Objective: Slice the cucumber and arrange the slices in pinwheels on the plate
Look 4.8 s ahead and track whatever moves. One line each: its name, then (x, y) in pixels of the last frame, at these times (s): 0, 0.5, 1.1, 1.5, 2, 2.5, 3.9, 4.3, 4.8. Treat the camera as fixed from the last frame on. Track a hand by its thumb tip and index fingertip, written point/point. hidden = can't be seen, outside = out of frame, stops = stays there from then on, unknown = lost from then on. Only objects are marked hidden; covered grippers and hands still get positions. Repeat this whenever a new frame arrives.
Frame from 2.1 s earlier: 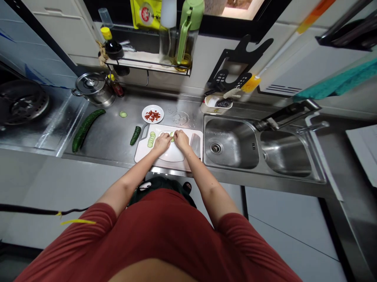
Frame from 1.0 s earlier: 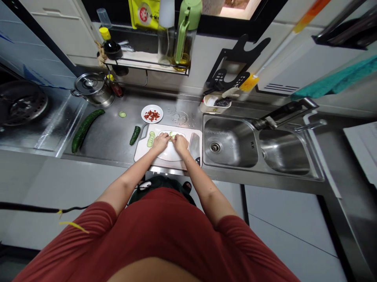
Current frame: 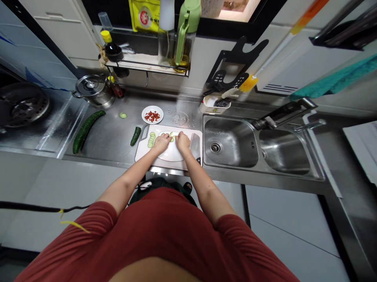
thin cucumber slice: (150, 145) (150, 145) (150, 145) (150, 145) (150, 145) (151, 142) hidden (162, 140) (169, 139)
left hand: (169, 141)/(173, 138) (168, 142)/(171, 139) (168, 141)/(173, 138) (169, 141)/(173, 138) (168, 141)/(172, 138) (153, 142)/(154, 139) unknown
right hand: (177, 136)/(179, 136) (174, 139)/(176, 138) (178, 136)/(179, 136) (177, 136)/(179, 136) (178, 143)/(178, 144) (182, 154)/(181, 154) (186, 158)/(184, 158) (185, 150)/(184, 150) (172, 140)/(171, 140)

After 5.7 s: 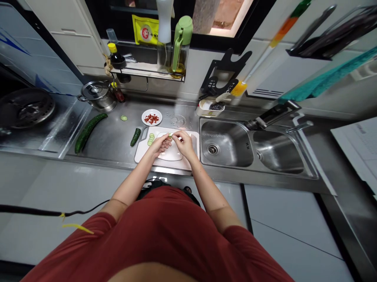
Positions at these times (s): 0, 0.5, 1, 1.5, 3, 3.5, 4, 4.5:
thin cucumber slice: (171, 135) (171, 134) (170, 132) (170, 131) (178, 145) stops
left hand: (169, 133)/(171, 140) (170, 135)/(169, 134) (171, 134)/(168, 131) (171, 133)/(168, 130) (177, 146)/(177, 143) stops
right hand: (174, 136)/(172, 138) (173, 137)/(172, 138) (173, 135)/(172, 137) (172, 133)/(173, 136) (181, 146)/(180, 147) stops

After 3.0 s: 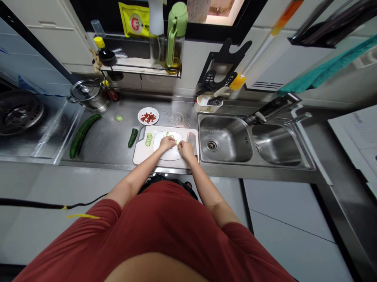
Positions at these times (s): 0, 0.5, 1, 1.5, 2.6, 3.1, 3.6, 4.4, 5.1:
left hand: (176, 144)/(175, 142) (175, 144)/(175, 142) (175, 144)/(176, 141) (173, 145)/(176, 143) (173, 148)/(177, 145) (173, 148)/(177, 145) (173, 146)/(177, 145) (163, 149)/(167, 146) (147, 145)/(144, 143)
right hand: (179, 145)/(179, 145) (180, 147)/(179, 146) (179, 148)/(178, 146) (180, 148)/(179, 145) (179, 148)/(178, 146) (178, 148)/(178, 147) (179, 147)/(180, 143) (180, 152)/(179, 148) (181, 154)/(179, 150)

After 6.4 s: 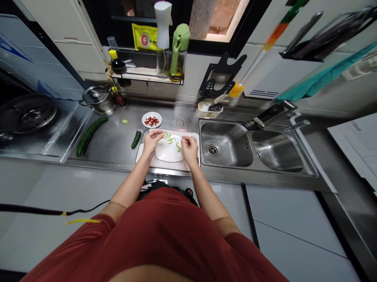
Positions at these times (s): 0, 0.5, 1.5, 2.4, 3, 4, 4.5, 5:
thin cucumber slice: (165, 136) (170, 134) (170, 137) (169, 137) (173, 137) (177, 145) stops
left hand: (165, 134)/(161, 132) (171, 136)/(168, 133) (170, 137)/(169, 133) (172, 139)/(168, 130) (174, 140)/(170, 136) (175, 148)/(175, 146) (174, 148)/(175, 146) (175, 150)/(179, 149)
right hand: (183, 140)/(182, 139) (173, 134)/(172, 135) (174, 138)/(173, 141) (174, 138)/(174, 141) (177, 137)/(177, 138) (181, 144)/(180, 145) stops

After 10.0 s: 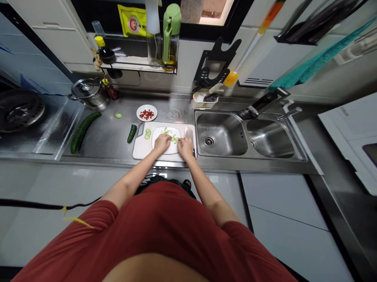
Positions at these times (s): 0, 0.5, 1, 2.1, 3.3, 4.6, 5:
thin cucumber slice: (147, 136) (147, 136) (146, 137) (158, 130) (167, 130) stops
left hand: (169, 140)/(172, 139) (155, 142)/(158, 140) (145, 139)/(144, 136) (157, 129)/(155, 127) (164, 126)/(165, 132) (167, 129)/(163, 121) (167, 131)/(165, 121)
right hand: (179, 142)/(178, 140) (179, 147)/(177, 146) (180, 149)/(178, 148) (176, 138)/(173, 137) (170, 126)/(170, 129) (169, 131)/(170, 135) (169, 132)/(170, 136)

